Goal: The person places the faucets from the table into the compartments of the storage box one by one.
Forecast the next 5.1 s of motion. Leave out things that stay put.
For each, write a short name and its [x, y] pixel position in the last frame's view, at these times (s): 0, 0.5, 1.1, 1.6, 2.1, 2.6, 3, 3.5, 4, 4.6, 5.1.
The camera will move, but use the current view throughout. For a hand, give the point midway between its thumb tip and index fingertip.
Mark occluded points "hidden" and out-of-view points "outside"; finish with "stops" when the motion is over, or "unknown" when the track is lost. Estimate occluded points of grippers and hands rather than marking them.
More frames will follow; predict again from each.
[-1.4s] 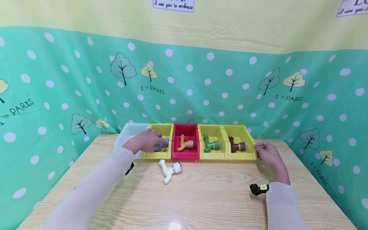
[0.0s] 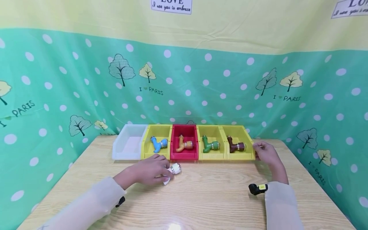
white faucet: [169, 172] [170, 171] [168, 170] [160, 164] [145, 152] [131, 143] [128, 143] [130, 141] [132, 141] stops
left hand: [168, 181] [169, 182] [166, 181] [156, 175] [141, 163] [126, 153] [123, 152] [126, 150] [129, 149] [131, 149] [134, 151]

